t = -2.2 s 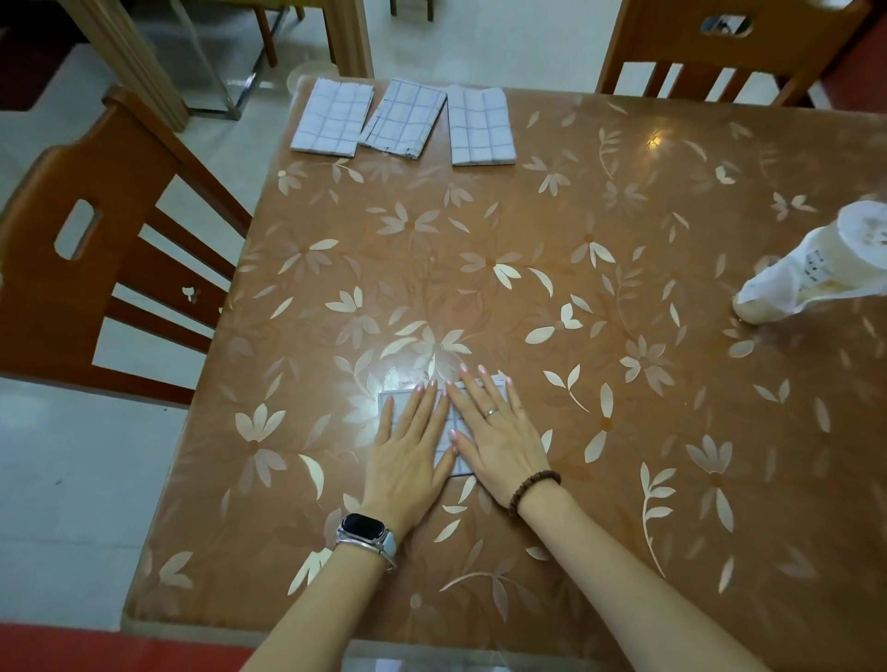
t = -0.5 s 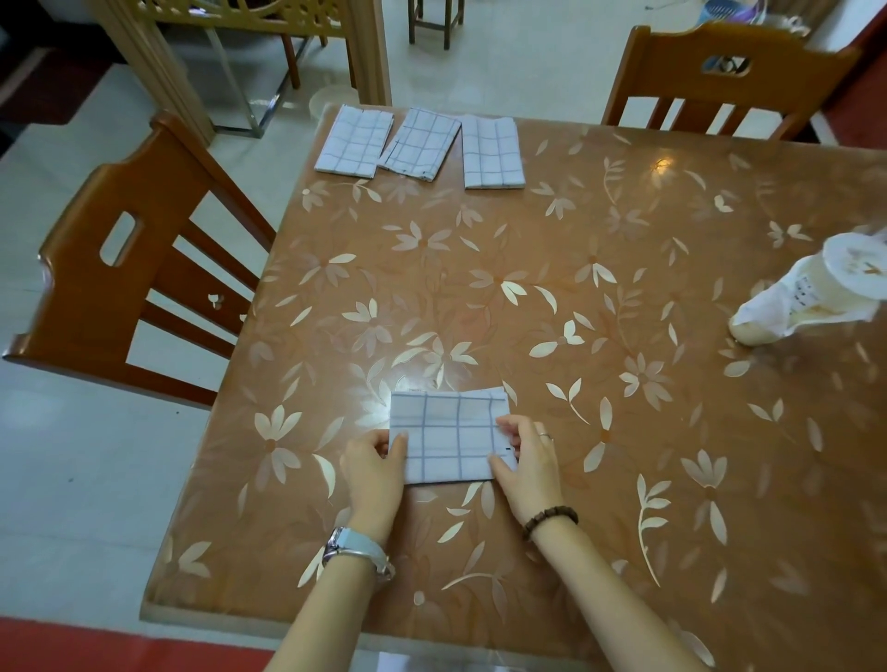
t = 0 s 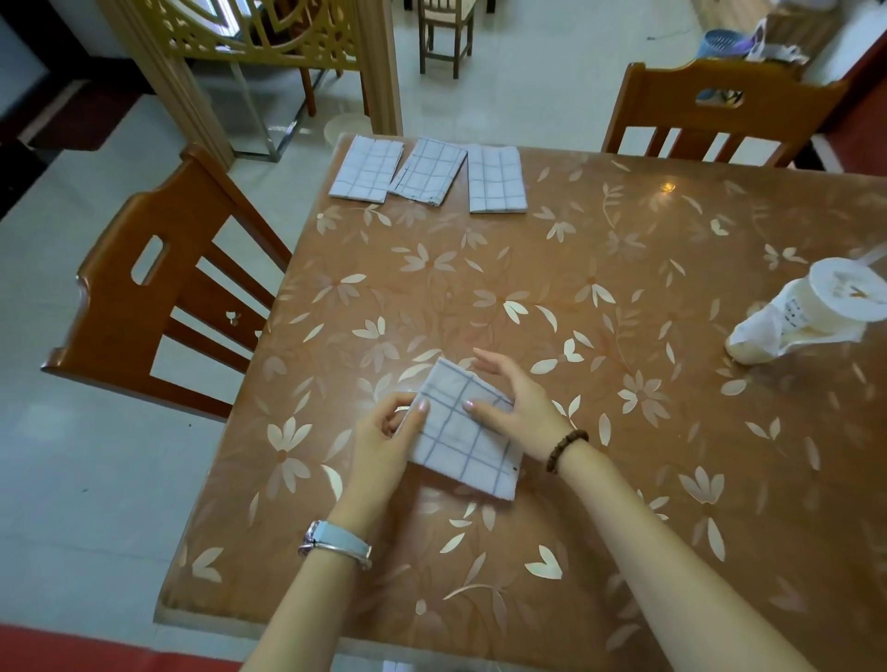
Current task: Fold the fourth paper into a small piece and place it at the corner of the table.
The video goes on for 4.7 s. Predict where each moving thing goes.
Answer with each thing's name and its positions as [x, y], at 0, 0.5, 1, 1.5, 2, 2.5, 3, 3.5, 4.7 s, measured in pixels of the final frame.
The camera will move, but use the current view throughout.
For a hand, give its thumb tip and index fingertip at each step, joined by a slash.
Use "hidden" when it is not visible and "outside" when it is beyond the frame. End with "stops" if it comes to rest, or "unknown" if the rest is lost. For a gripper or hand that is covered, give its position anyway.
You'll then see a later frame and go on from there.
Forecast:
folded white checked paper: [464, 430] [474, 432] [506, 468] [486, 539] outside outside outside outside hidden
left hand: [426, 403]/[432, 410] [423, 385]/[425, 379] [451, 438]/[457, 436] [433, 518]/[437, 509] outside/[366, 662] outside outside outside unknown
right hand: [464, 402]/[472, 352] [492, 398]/[491, 389] [532, 432]/[521, 428] [523, 506]/[512, 500] outside outside outside unknown

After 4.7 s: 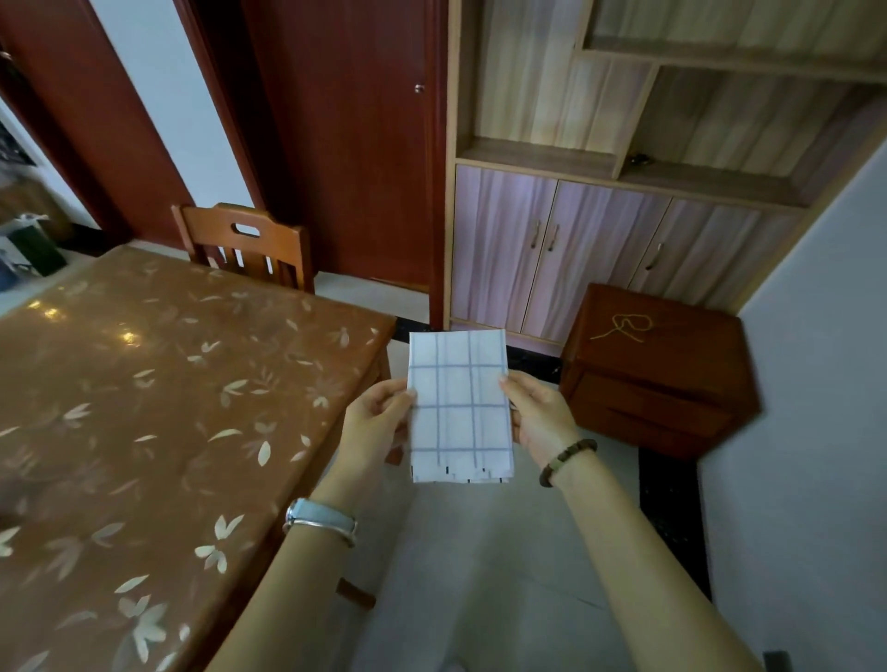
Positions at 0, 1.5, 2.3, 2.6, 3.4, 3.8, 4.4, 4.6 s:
folded white checked paper: [460, 406] [459, 238] [387, 181] [366, 170] [319, 140] [279, 141] [201, 124] [180, 126]
left hand: [409, 393]/[419, 388] [433, 236]/[433, 237] [363, 179]/[362, 181] [344, 171]/[341, 174] [303, 144]/[304, 145] [261, 139]/[258, 145] [180, 124]/[178, 123] [161, 126]/[158, 129]
right hand: [500, 377]/[490, 374] [474, 222]/[468, 218] [397, 164]/[391, 163] [373, 155]/[367, 152] [318, 125]/[312, 128] [280, 128]/[276, 127] [200, 112]/[196, 112] [178, 112]/[173, 113]

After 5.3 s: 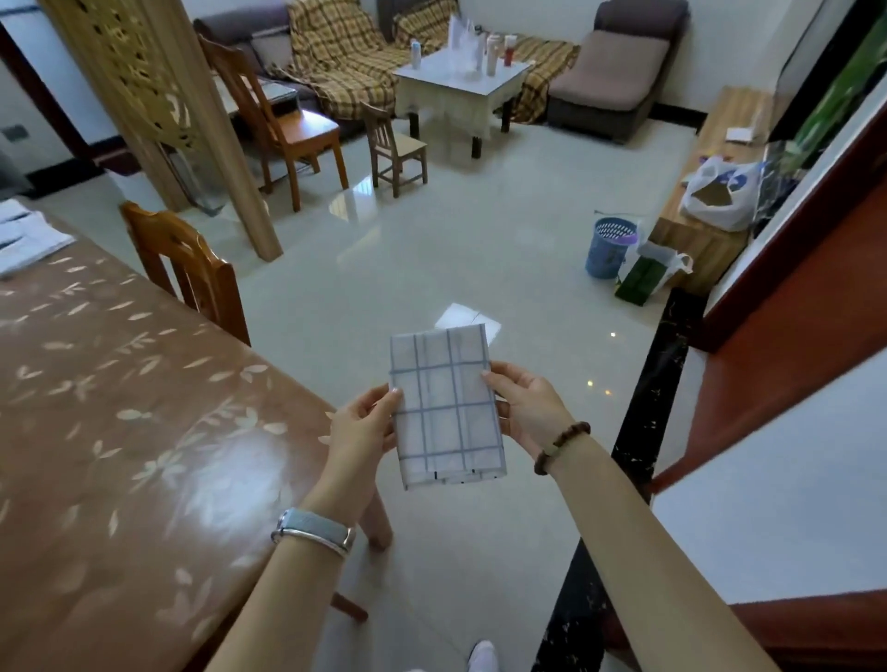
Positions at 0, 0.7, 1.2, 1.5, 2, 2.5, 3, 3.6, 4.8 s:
folded white checked paper: [446, 406] [432, 311] [372, 251] [338, 239] [321, 201] [299, 175] [235, 143] [166, 136] [67, 152]
left hand: [400, 393]/[407, 392] [395, 299]/[395, 300] [338, 248]/[341, 245] [305, 240]/[307, 240] [292, 203]/[290, 205] [272, 172]/[271, 171] [208, 139]/[207, 139] [138, 134]/[136, 135] [46, 160]/[45, 159]
right hand: [480, 375]/[475, 370] [455, 282]/[448, 280] [385, 219]/[378, 218] [346, 208]/[340, 207] [324, 176]/[317, 175] [302, 156]/[295, 157] [238, 126]/[232, 129] [166, 120]/[159, 123] [51, 138]/[47, 143]

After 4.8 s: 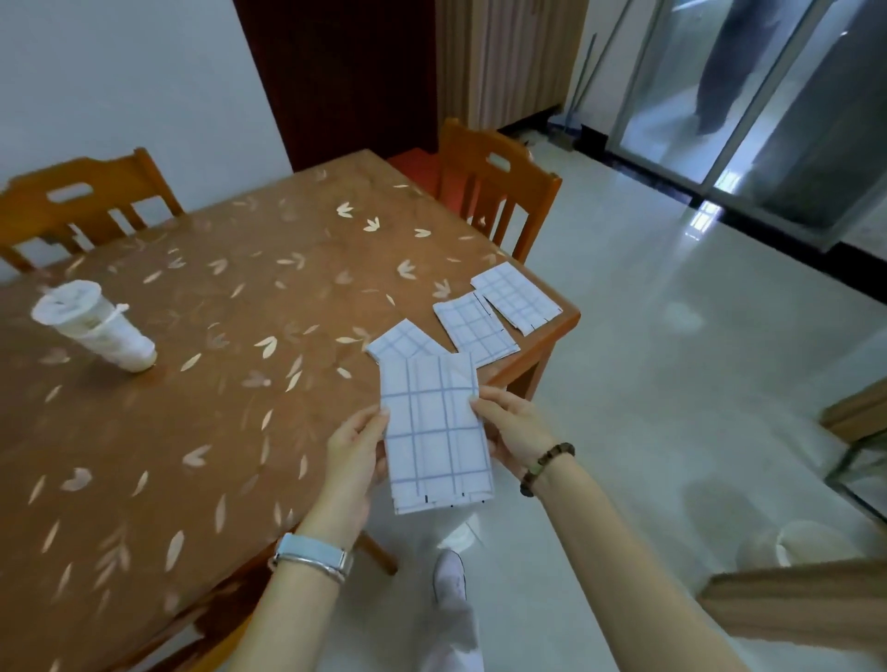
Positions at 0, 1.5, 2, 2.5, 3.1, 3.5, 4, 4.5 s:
folded white checked paper: [435, 432] [365, 396] stops
left hand: [387, 412]/[396, 408] [330, 404]/[329, 400] [369, 346]/[368, 337] [478, 293]/[476, 289] [495, 295]/[498, 294] [499, 280]/[494, 288] [510, 288]/[510, 292] [513, 293]/[514, 295]
right hand: [470, 401]/[460, 396] [396, 354]/[381, 359] [439, 306]/[437, 307] [523, 271]/[520, 267] [540, 275]/[539, 273] [539, 263]/[533, 272] [553, 290]/[542, 282] [557, 290]/[547, 281]

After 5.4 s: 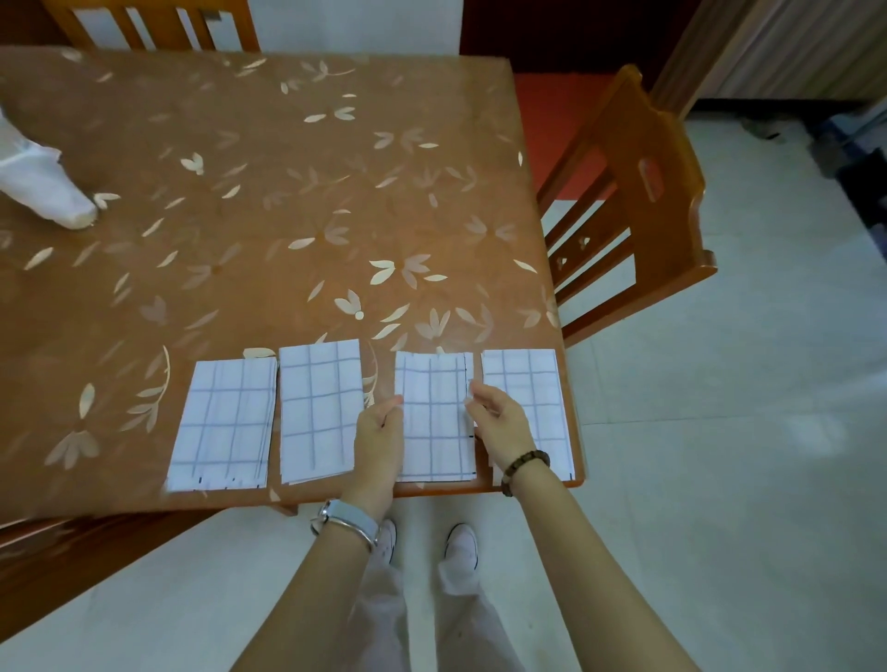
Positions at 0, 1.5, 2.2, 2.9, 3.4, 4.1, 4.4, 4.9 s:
folded white checked paper: [224, 424] [224, 424] [224, 424] [224, 424] [224, 424] [225, 421] [228, 422] [260, 427]
folded white checked paper: [322, 410] [322, 407] [353, 419] stops
left hand: [397, 402]/[411, 397] [285, 419]/[284, 405] [313, 419]/[324, 400] [311, 422]/[324, 406] [293, 421]/[300, 401] [168, 417]/[178, 402] [178, 411]/[197, 406] [210, 412]/[212, 422]
right hand: [469, 399]/[471, 383] [358, 402]/[355, 392] [382, 423]/[386, 411] [386, 427]/[386, 414] [380, 406]/[383, 391] [257, 404]/[260, 409] [265, 398]/[250, 414] [286, 401]/[292, 398]

